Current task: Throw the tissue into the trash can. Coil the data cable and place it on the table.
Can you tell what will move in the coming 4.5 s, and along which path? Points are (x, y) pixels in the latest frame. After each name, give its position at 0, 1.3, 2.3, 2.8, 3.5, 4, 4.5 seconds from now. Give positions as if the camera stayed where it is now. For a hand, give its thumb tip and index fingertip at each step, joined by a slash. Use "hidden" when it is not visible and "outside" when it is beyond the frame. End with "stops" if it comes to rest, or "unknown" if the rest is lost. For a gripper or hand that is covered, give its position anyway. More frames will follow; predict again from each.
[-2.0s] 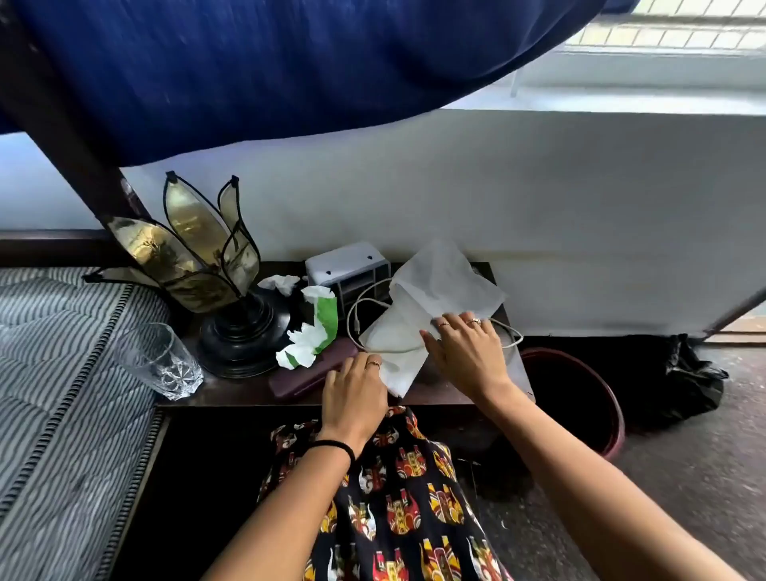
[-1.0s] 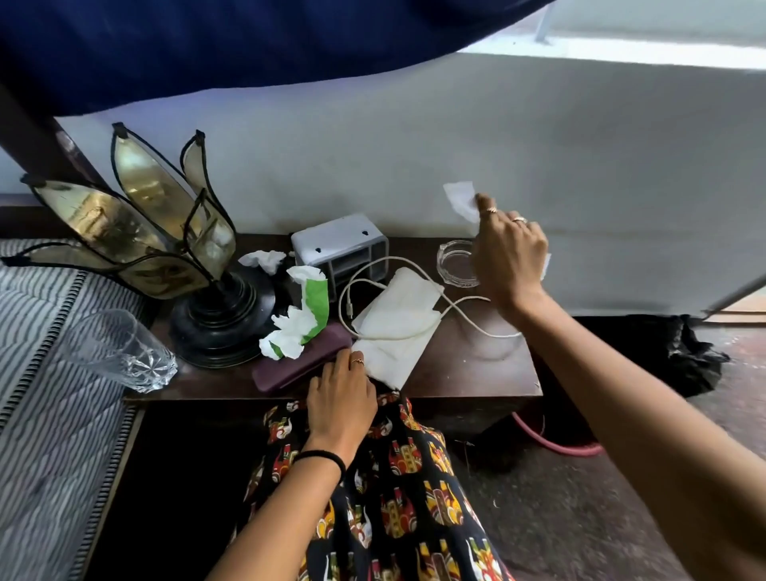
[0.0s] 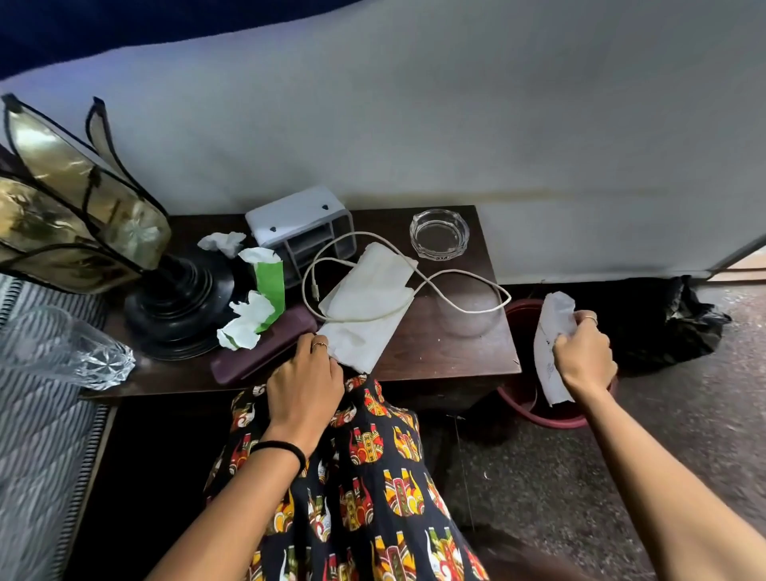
thin white tissue sheet: (553, 341) hidden hidden (542, 421) stops
white data cable: (397, 283) (411, 278) (415, 284) (428, 298) outside (400, 31) outside
left hand: (330, 356)/(321, 339) (327, 355)/(319, 341) (324, 299)/(324, 282) (372, 111)/(380, 141) unknown
right hand: (565, 338)/(578, 320) (335, 258)/(318, 248) (389, 184)/(390, 186) (424, 80)/(420, 82) (479, 77)/(453, 37) outside outside

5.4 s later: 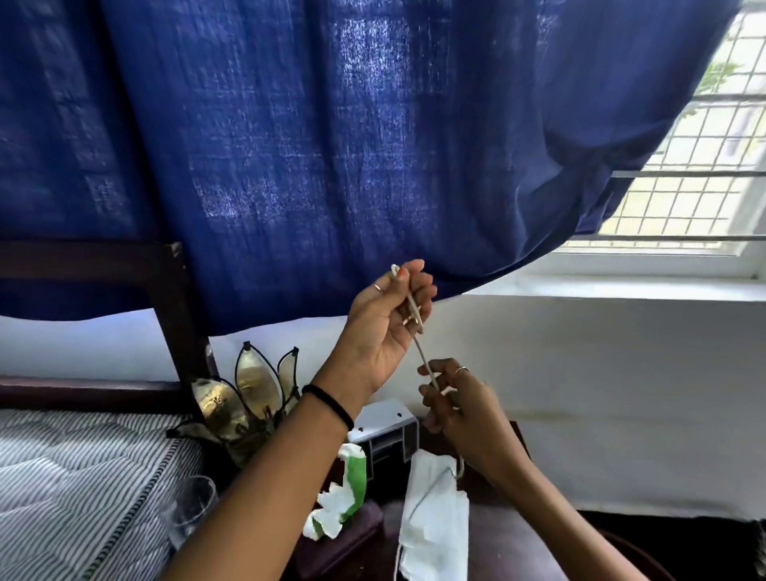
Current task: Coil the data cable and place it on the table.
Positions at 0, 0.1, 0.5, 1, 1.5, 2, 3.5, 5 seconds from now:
white data cable: (414, 317) (411, 314) (421, 310) (439, 356) (477, 343) (449, 348) (497, 423) (483, 461)
left hand: (407, 274)/(424, 264) (409, 274)/(425, 266) (432, 292)/(441, 295) (434, 278)/(458, 351) (451, 265)/(494, 315) (428, 276)/(470, 284) (490, 354)/(504, 410) (467, 394)/(476, 444)
right hand: (426, 382)/(416, 373) (425, 376)/(412, 352) (445, 340)/(429, 323) (442, 295)/(453, 298) (522, 325)/(476, 336) (451, 436)/(439, 400) (525, 377)/(497, 414) (493, 390)/(474, 382)

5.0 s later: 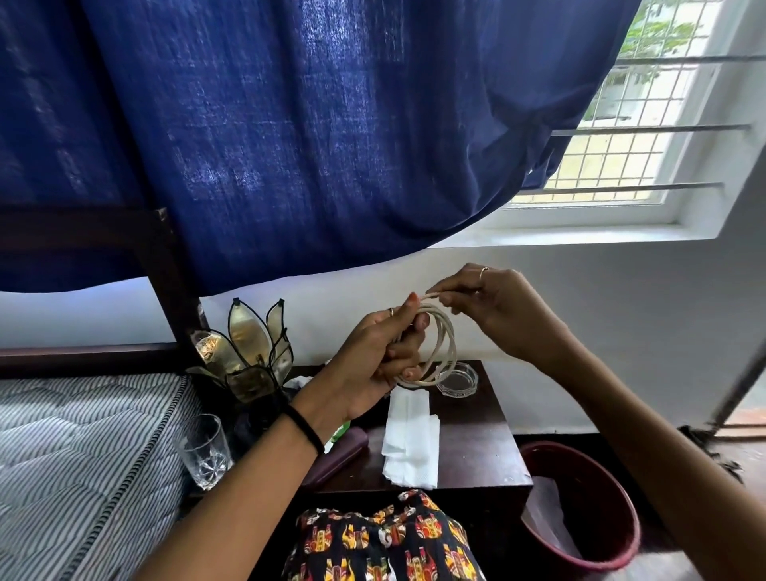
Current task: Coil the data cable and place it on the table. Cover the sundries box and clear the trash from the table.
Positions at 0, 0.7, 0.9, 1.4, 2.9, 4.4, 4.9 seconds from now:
white data cable: (431, 345) (449, 367) (445, 376) (452, 442) (479, 437) stops
left hand: (416, 294)/(423, 328) (434, 328)/(451, 348) (432, 342)/(448, 356) (441, 412)/(450, 433) (456, 424)/(456, 413) (357, 369)/(348, 353) (359, 371)/(351, 355)
right hand: (439, 298)/(425, 294) (457, 346)/(437, 351) (442, 385)/(442, 349) (465, 429)/(460, 419) (485, 437)/(495, 420) (383, 359)/(382, 357) (499, 371)/(499, 370)

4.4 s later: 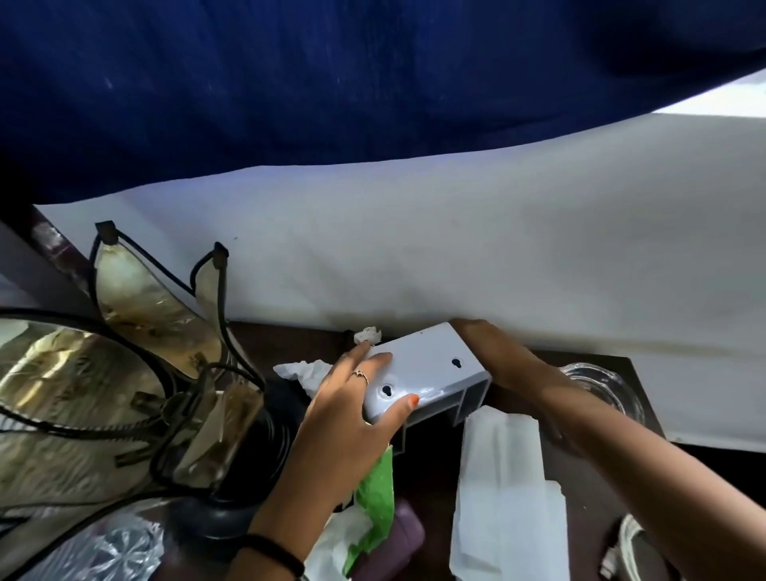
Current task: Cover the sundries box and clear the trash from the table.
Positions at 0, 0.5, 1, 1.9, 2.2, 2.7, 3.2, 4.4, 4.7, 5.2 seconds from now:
gray plastic sundries box: (425, 377) (433, 384) (427, 388) (479, 320) (467, 343) (472, 351) (479, 366) stops
twisted white tissue scrap: hidden hidden hidden hidden hidden (361, 369) (361, 369) (346, 382) (360, 411) (725, 469)
left hand: (414, 397)/(396, 349) (416, 393)/(400, 349) (407, 414)/(370, 349) (416, 352)/(425, 296) (396, 385)/(405, 316) (430, 322)/(425, 321) (434, 342)/(422, 347) (330, 563)/(317, 521) (324, 569)/(313, 521) outside/(320, 555)
right hand: (453, 341)/(449, 332) (724, 430)/(714, 422) (733, 459)/(722, 439) (533, 329)/(525, 341) (525, 350)/(520, 364) (527, 336)/(528, 361) (538, 341)/(546, 381) (369, 384)/(365, 375) (376, 401)/(372, 389) (702, 416)/(682, 435)

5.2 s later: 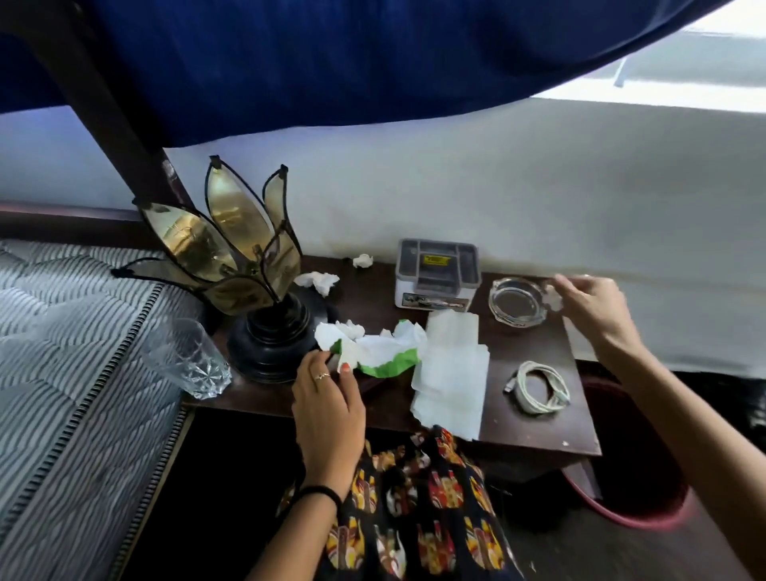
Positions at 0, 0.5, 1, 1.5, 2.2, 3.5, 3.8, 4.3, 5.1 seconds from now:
torn green and white paper: (373, 349) (373, 349) (373, 349) (355, 333) (636, 371) hidden hidden hidden (618, 482)
twisted white tissue scrap: (552, 296) (612, 427) hidden hidden (629, 493) hidden hidden hidden hidden
crumpled white tissue ball: (351, 328) (351, 328) (351, 328) (351, 328) (351, 328) (351, 328) (359, 342) (374, 326) (624, 410)
left hand: (344, 366)/(330, 355) (346, 368)/(326, 356) (326, 371)/(317, 359) (322, 370)/(313, 357) (370, 379)/(360, 369) (377, 391)/(370, 379) (370, 389)/(366, 378) (378, 388)/(374, 370) (393, 394)/(388, 374)
right hand: (552, 277)/(548, 295) (626, 393)/(621, 383) (370, 380)/(374, 320) (385, 332)/(355, 308) (669, 371)/(659, 379) (423, 337)/(397, 322) (369, 339)/(342, 332) (380, 325)/(367, 321) (621, 402)/(614, 402)

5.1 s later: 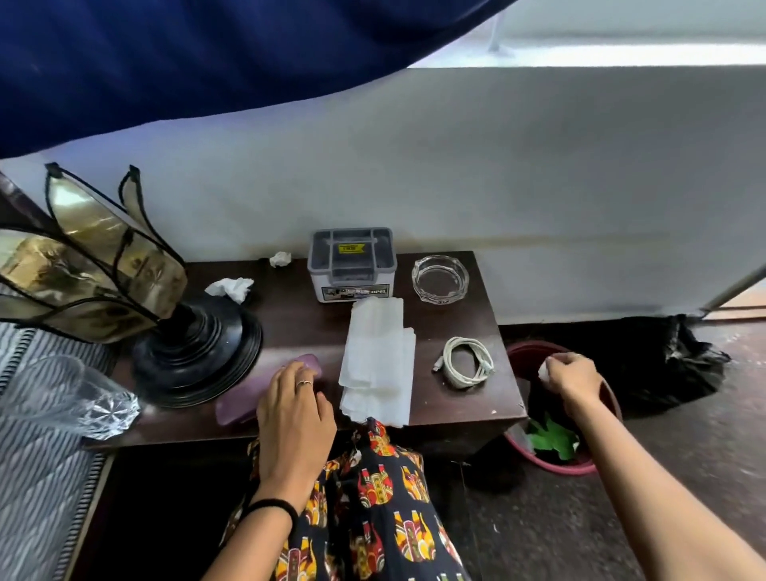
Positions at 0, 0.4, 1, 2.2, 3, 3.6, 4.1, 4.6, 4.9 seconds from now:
crumpled white tissue ball: (547, 370) (531, 414) hidden hidden hidden hidden hidden hidden hidden
small white tissue ball: (280, 258) (280, 258) (280, 258) (291, 246) (582, 364) hidden hidden hidden hidden
left hand: (317, 396)/(311, 377) (315, 389)/(309, 371) (290, 388)/(266, 360) (304, 377)/(279, 350) (373, 379)/(361, 353) (347, 378)/(328, 355) (312, 380)/(291, 355) (314, 378)/(293, 355) (311, 377)/(291, 349)
right hand: (547, 363)/(542, 363) (516, 302)/(513, 298) (292, 303)/(282, 295) (304, 258)/(295, 264) (579, 368)/(570, 363) (498, 282)/(489, 276) (282, 306)/(259, 291) (240, 293)/(212, 281) (240, 291)/(234, 295)

